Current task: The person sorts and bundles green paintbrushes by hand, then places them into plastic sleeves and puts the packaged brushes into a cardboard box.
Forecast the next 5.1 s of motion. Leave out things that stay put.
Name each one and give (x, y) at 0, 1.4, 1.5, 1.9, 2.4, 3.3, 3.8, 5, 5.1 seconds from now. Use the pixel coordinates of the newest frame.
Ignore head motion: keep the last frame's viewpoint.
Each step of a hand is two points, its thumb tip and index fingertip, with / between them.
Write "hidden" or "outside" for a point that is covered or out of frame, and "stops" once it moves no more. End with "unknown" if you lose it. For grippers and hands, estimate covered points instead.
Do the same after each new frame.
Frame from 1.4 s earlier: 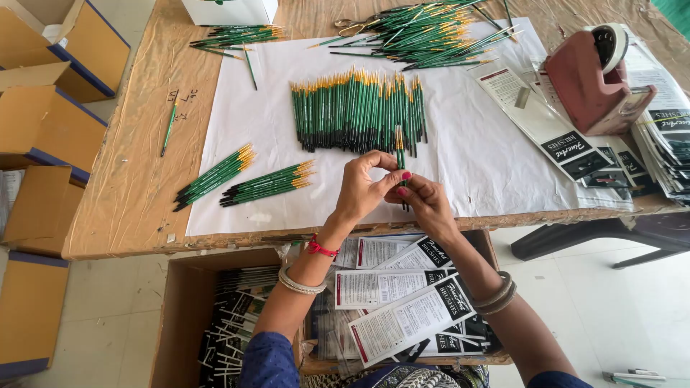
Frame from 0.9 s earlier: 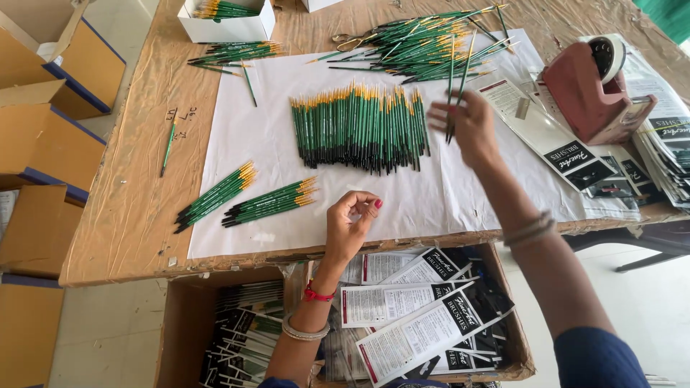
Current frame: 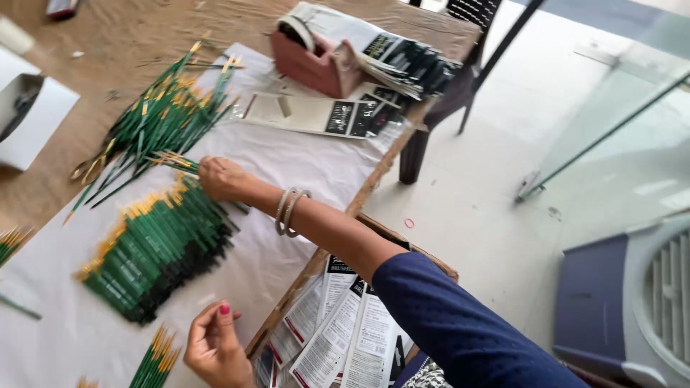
bundle of green paintbrushes: hidden (199, 276) (205, 272) (232, 266) (228, 270) (225, 272) (225, 275) (228, 269) (229, 270)
left hand: (229, 305)/(228, 303) (227, 278)/(227, 256) (229, 277)/(234, 266) (255, 282)/(246, 269) (253, 282)/(246, 265) (253, 287)/(242, 265) (251, 289)/(243, 267) (215, 285)/(206, 276) (227, 285)/(211, 272)
right hand: (209, 174)/(209, 162) (234, 293)/(236, 289) (234, 298)/(229, 298) (255, 295)/(243, 291) (250, 296)/(238, 291) (253, 298)/(240, 292) (253, 300)/(244, 296) (244, 300)/(228, 296) (246, 299)/(231, 292)

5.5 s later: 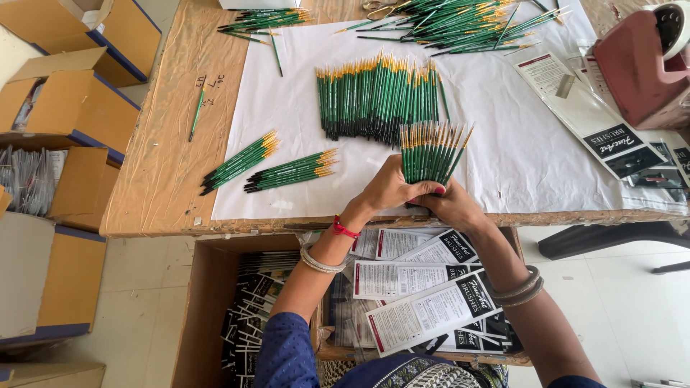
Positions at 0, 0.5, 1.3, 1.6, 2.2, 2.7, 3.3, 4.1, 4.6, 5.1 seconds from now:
bundle of green paintbrushes: (429, 162) (425, 161) (422, 161) (418, 160) (414, 159) (410, 160) (434, 150) (422, 162) (423, 165) (430, 165)
single green paintbrush: hidden hidden hidden hidden (411, 149) (419, 148) (349, 149) hidden hidden hidden
left hand: (440, 189)/(440, 180) (439, 186)/(444, 172) (427, 171)/(429, 167) (422, 165)/(425, 159) (431, 157)/(420, 162) (434, 161)/(422, 164) (346, 152)/(354, 157) (454, 11)/(464, 9) (405, 162)/(410, 155) (402, 143)/(408, 140)
right hand: (413, 198)/(410, 189) (412, 194)/(408, 186) (408, 192)/(403, 189) (406, 192)/(399, 190) (404, 192)/(400, 192) (406, 192)/(405, 195) (414, 177)/(405, 169) (405, 187)/(395, 184) (402, 194)/(392, 189) (410, 190)/(399, 174)

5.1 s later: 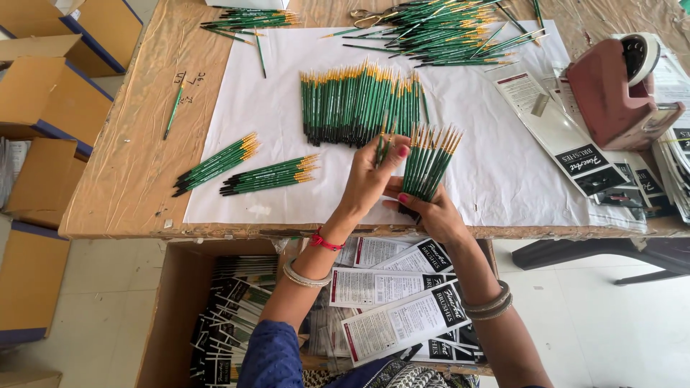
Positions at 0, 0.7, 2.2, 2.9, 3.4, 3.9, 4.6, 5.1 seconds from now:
bundle of green paintbrushes: (424, 170) (425, 170) (384, 188) (329, 178) (326, 178) (313, 178) stops
bundle of green paintbrushes: hidden hidden hidden (428, 111) (458, 105) (441, 162) (411, 166) (407, 169)
left hand: (398, 147)/(404, 145) (418, 153)/(415, 145) (392, 189)/(382, 188) (357, 193)/(339, 169) (352, 183)/(338, 163) (341, 169)/(350, 158) (418, 191)/(417, 180) (417, 192)/(417, 181)
right hand: (402, 195)/(392, 178) (401, 195)/(393, 187) (438, 174)/(430, 176) (419, 105)/(434, 107) (447, 100)/(454, 111) (415, 179)/(406, 181) (397, 196)/(391, 186) (394, 199)/(391, 186)

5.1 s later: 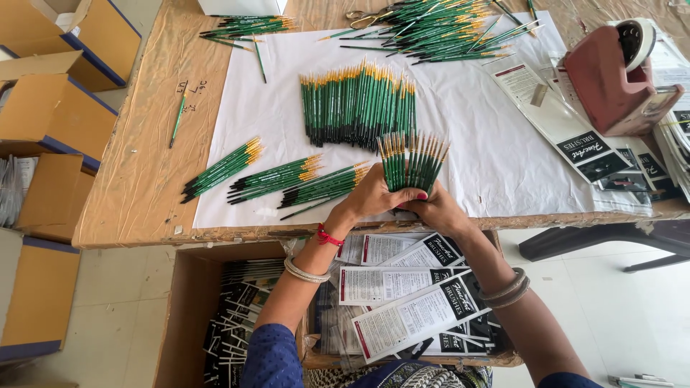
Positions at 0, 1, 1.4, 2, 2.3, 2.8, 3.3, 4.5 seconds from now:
bundle of green paintbrushes: (411, 171) (413, 164) (416, 164) (420, 163) (415, 165) (411, 164) (348, 176) (402, 190)
left hand: (423, 193)/(422, 182) (400, 155)/(394, 147) (405, 151)/(400, 150) (406, 146)/(403, 148) (411, 150)/(410, 151) (417, 152)/(414, 148) (367, 159)/(367, 167) (427, 204)/(398, 175)
right hand: (399, 202)/(396, 189) (394, 194)/(389, 184) (393, 195)/(389, 190) (393, 192)/(388, 187) (396, 191)/(389, 188) (401, 189)/(389, 178) (445, 160)/(432, 156) (415, 103)/(422, 103)

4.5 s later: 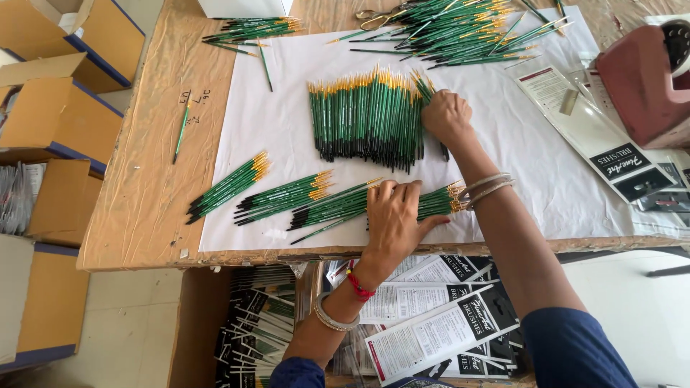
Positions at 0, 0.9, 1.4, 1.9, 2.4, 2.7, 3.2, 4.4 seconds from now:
bundle of green paintbrushes: (433, 113) (467, 184) (451, 183) (453, 185) (457, 185) stops
left hand: (450, 220)/(419, 188) (458, 193)/(468, 181) (466, 216)/(466, 204) (469, 217)/(468, 205) (433, 177)/(432, 172) (443, 186)/(439, 180) (423, 133)/(423, 132) (425, 167)/(424, 166)
right hand: (433, 106)/(440, 106) (441, 203)/(435, 199) (430, 218)/(427, 204) (431, 218)/(428, 207) (433, 216)/(425, 202) (432, 216)/(426, 195) (433, 219)/(422, 208) (435, 216)/(427, 205)

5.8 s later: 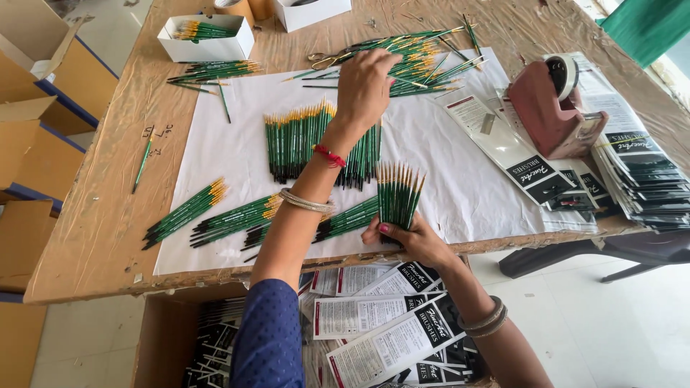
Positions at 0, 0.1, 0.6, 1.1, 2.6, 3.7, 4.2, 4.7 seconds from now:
left hand: (393, 75)/(400, 56) (416, 75)/(418, 66) (415, 203)/(417, 192) (417, 199)/(423, 188) (410, 216)/(421, 204) (383, 192)/(377, 184) (390, 184)/(388, 183) (381, 178)/(383, 180)
right hand: (381, 226)/(372, 229) (383, 220)/(374, 220) (381, 226)/(375, 224) (383, 229)/(376, 219) (387, 229)/(381, 222) (381, 228)/(372, 220) stops

